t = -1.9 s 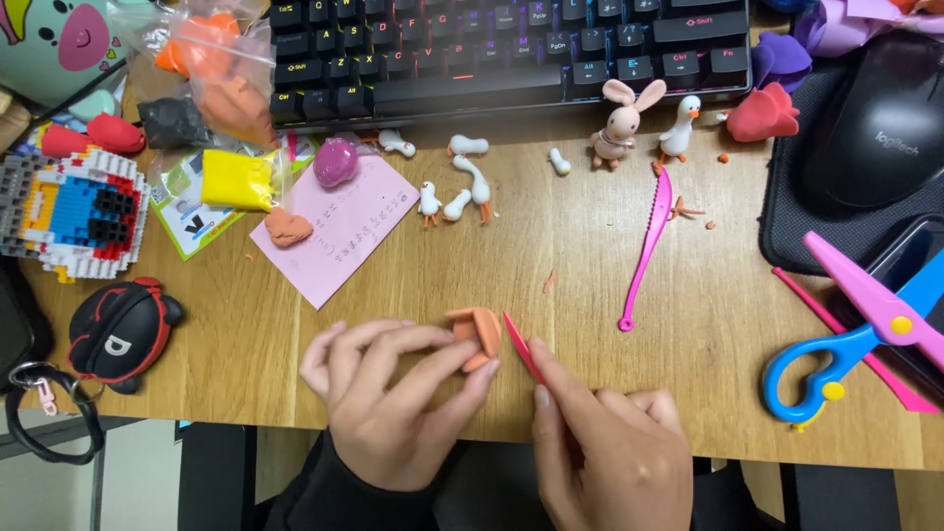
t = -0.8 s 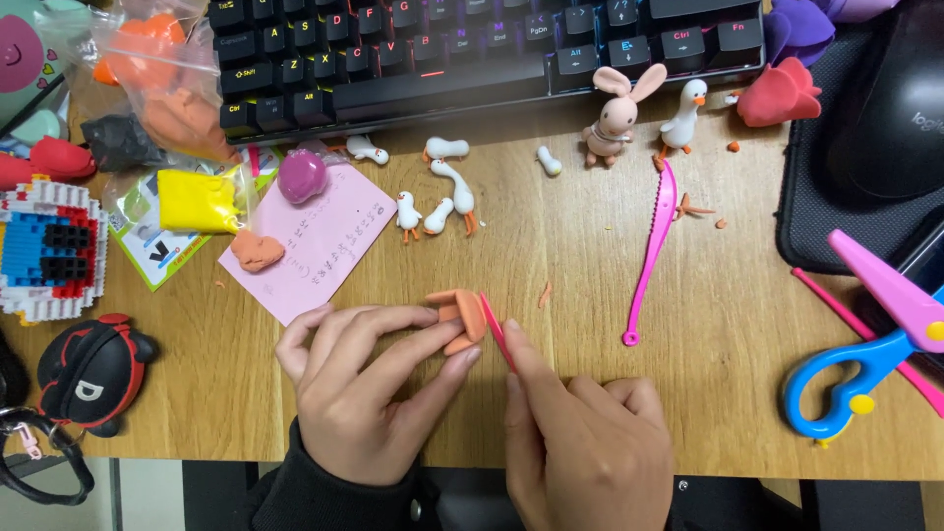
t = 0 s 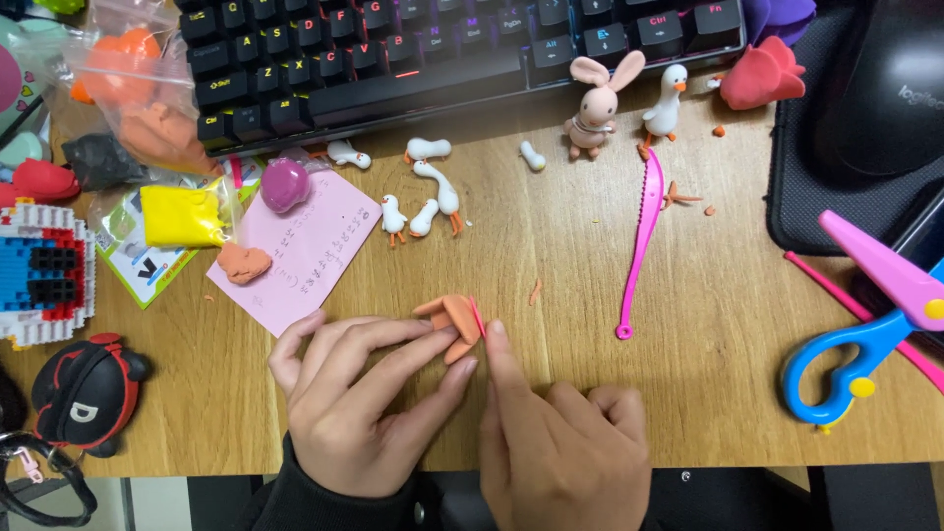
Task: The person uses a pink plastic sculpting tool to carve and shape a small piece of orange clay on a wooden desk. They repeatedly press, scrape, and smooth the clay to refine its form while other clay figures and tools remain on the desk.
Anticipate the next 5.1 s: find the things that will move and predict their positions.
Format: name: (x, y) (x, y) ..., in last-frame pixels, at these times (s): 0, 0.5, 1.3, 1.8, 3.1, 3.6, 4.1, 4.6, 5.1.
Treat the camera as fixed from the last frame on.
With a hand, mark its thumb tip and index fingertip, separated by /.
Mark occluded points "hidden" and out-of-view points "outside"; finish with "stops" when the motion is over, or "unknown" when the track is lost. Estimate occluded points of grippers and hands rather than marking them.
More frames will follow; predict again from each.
smooth pink plastic sculpting knife: (481, 324) (485, 320) (481, 317) (494, 327) (481, 318) (496, 337) (497, 345) (490, 324) (494, 325)
right hand: (493, 375)/(493, 326) (509, 369)/(493, 323) (510, 369)/(494, 322) (525, 365)/(501, 323) (509, 368)/(493, 322) (523, 386)/(510, 334) (519, 392)/(509, 335) (520, 391)/(501, 330) (524, 383)/(503, 328)

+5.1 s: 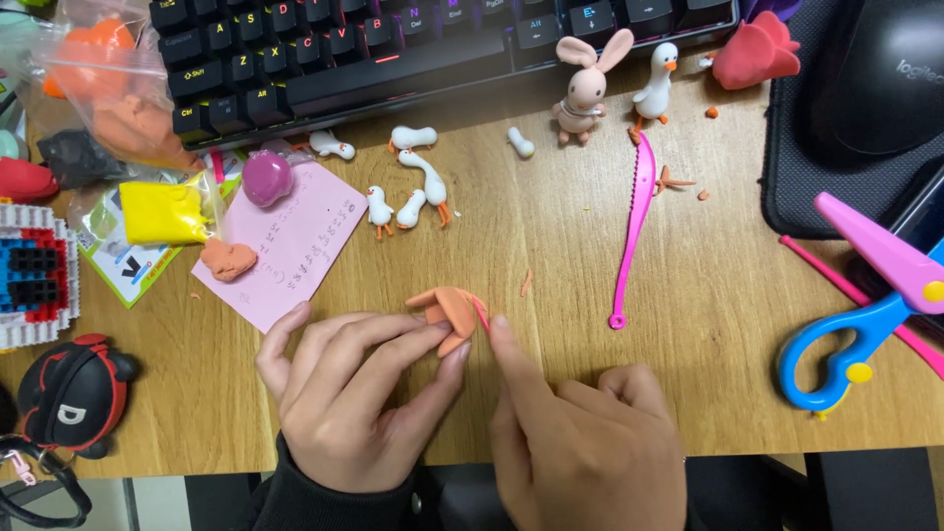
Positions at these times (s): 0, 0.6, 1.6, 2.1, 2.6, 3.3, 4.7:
small orange clay armchair: (450, 314) (422, 321) (422, 322) (422, 321) (421, 320) (412, 321) (443, 411)
smooth pink plastic sculpting knife: (484, 319) (473, 345) (446, 307) (463, 308) (501, 310) (467, 355) (570, 443)
thin orange clay sliver: hidden hidden hidden hidden (471, 302) (486, 287) (486, 287)
left hand: (455, 332)/(442, 338) (428, 365)/(407, 326) (435, 349)/(417, 330) (438, 349)/(416, 332) (435, 346)/(415, 332) (426, 345)/(402, 342) (440, 445)/(435, 443)
right hand: (516, 376)/(493, 321) (499, 383)/(477, 329) (471, 357)/(458, 314) (495, 361)/(466, 307) (542, 370)/(500, 298) (494, 394)/(477, 335) (486, 445)/(499, 420)

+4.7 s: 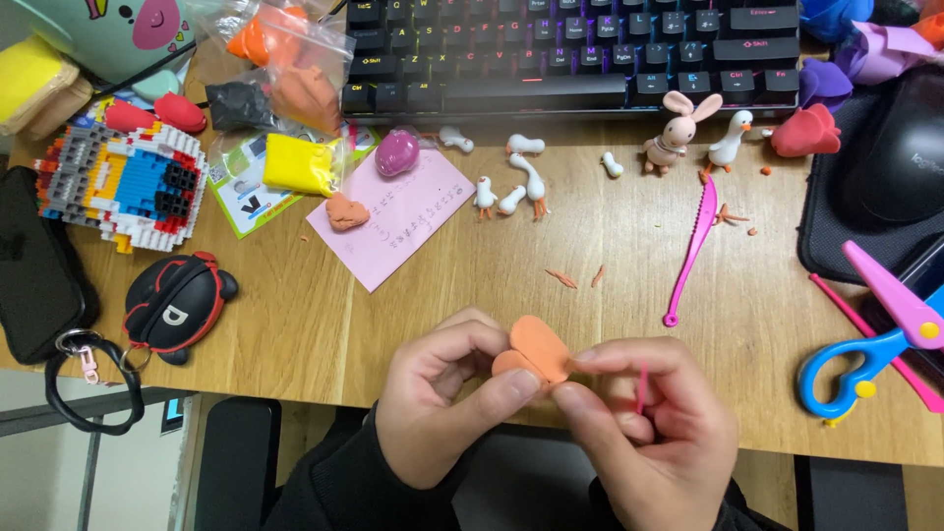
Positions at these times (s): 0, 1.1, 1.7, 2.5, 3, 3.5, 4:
small orange clay armchair: (534, 354) (532, 365) (475, 308) (482, 307) (483, 309) (478, 313) (467, 310)
smooth pink plastic sculpting knife: (642, 391) (656, 364) (576, 345) (505, 320) (511, 330) (512, 343) (540, 346)
left hand: (533, 377)/(522, 380) (510, 378)/(550, 368) (485, 330)/(473, 316) (494, 325)/(483, 312) (488, 323)/(481, 316) (485, 324)/(477, 323) (469, 327)/(466, 315)
right hand: (565, 388)/(582, 367) (575, 380)/(583, 349) (598, 373)/(594, 315) (515, 370)/(512, 315) (517, 382)/(519, 316) (513, 395)/(526, 330) (540, 399)/(548, 321)

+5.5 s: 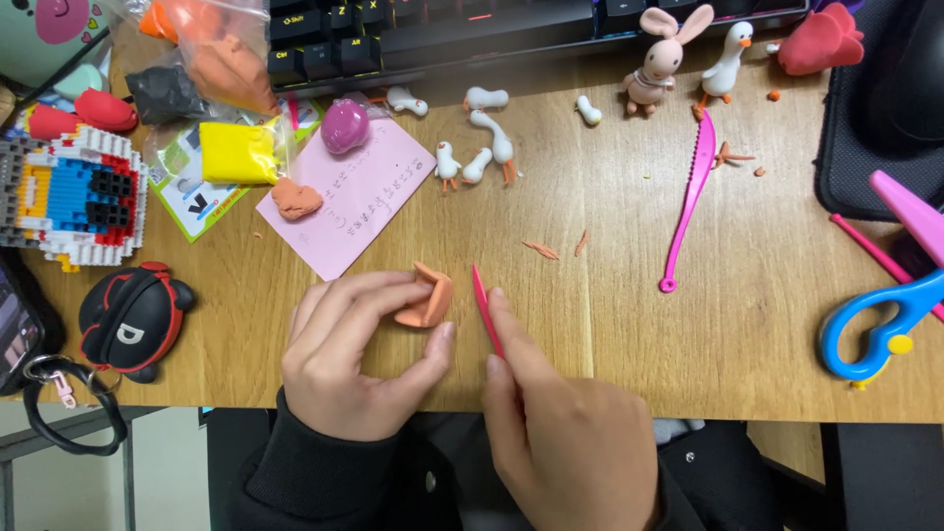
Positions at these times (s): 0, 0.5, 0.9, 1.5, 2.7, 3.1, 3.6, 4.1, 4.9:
small orange clay armchair: (428, 296) (435, 297) (433, 298) (466, 311) stops
smooth pink plastic sculpting knife: (488, 316) (455, 291) (477, 306) (519, 334) (490, 312) (487, 306) (492, 305) (495, 309) (500, 318)
left hand: (443, 313)/(422, 291) (447, 297)/(431, 313) (447, 301)/(430, 308) (469, 321)/(463, 316) (473, 324)/(470, 308) (472, 322)/(469, 309) (471, 314)/(468, 305) stops
right hand: (495, 370)/(497, 296) (465, 370)/(469, 300) (486, 361)/(488, 291) (531, 392)/(530, 321) (519, 386)/(508, 316) (519, 398)/(505, 311) (528, 392)/(507, 311) (523, 386)/(514, 310) (533, 390)/(516, 321)

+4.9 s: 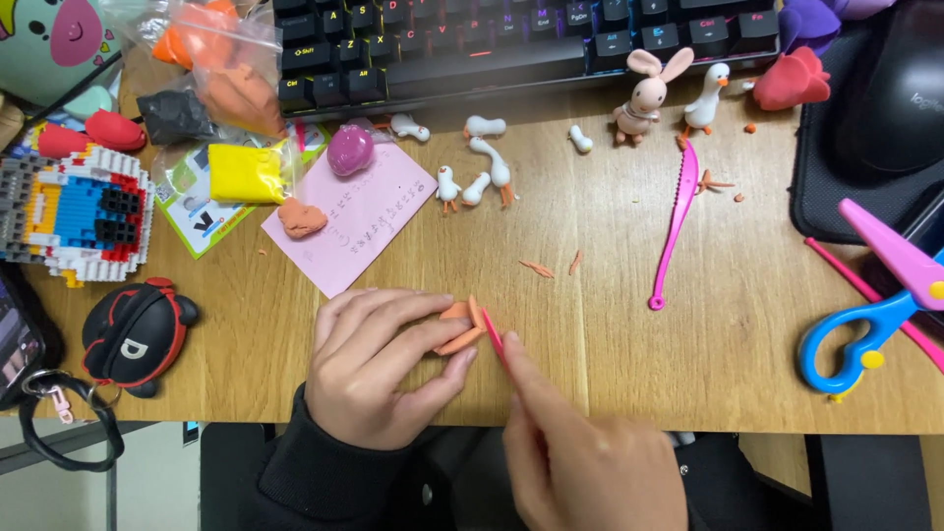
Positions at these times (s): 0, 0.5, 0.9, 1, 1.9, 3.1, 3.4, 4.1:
small orange clay armchair: (462, 326) (462, 324) (461, 326) (461, 324) (439, 335) (463, 325) (461, 325) (453, 328)
smooth pink plastic sculpting knife: (494, 336) (482, 320) (493, 331) (488, 327) (591, 307) (514, 345) (523, 340) (526, 341)
left hand: (467, 333)/(462, 327) (466, 334)/(461, 329) (468, 334)/(462, 329) (468, 334)/(463, 326) (447, 361)/(431, 344) (475, 331)/(459, 335) (475, 331)/(459, 332) (444, 362)/(441, 322)
right hand: (526, 406)/(509, 339) (504, 411)/(498, 334) (514, 416)/(514, 334) (510, 407)/(505, 330) (620, 343)/(602, 300) (522, 403)/(524, 331) (530, 398)/(531, 328) (543, 399)/(535, 334)

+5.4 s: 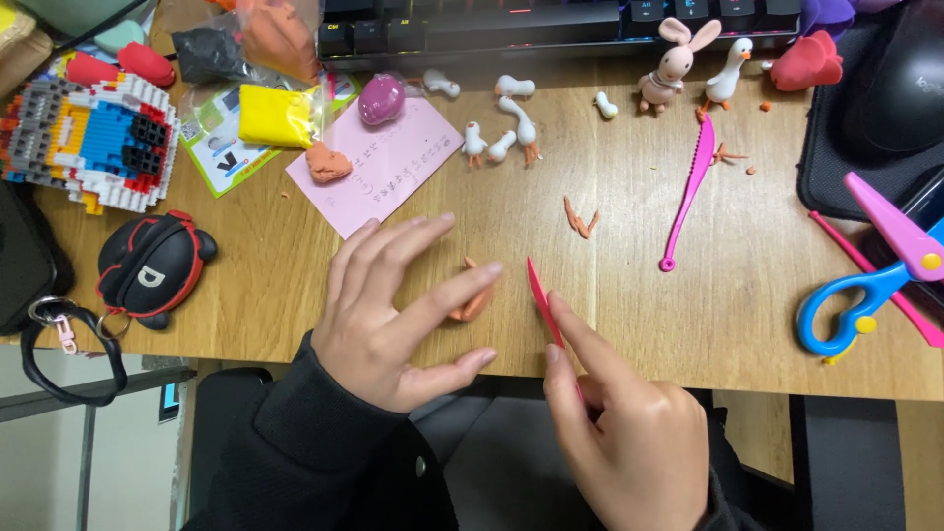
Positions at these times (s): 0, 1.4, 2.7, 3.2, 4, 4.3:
small orange clay armchair: (472, 295) (462, 303) (494, 249) (499, 277) stops
smooth pink plastic sculpting knife: (546, 307) (548, 296) (553, 265) (589, 275) (624, 278) (610, 268)
left hand: (495, 350)/(491, 268) (467, 326)/(463, 254) (474, 309)/(461, 252) (464, 308)/(452, 250) (513, 332)/(493, 232) (518, 310)/(518, 220)
right hand: (558, 358)/(554, 301) (554, 355)/(556, 281) (525, 273)/(519, 235) (546, 286)/(548, 255) (592, 294)/(597, 252) (582, 282)/(583, 243)

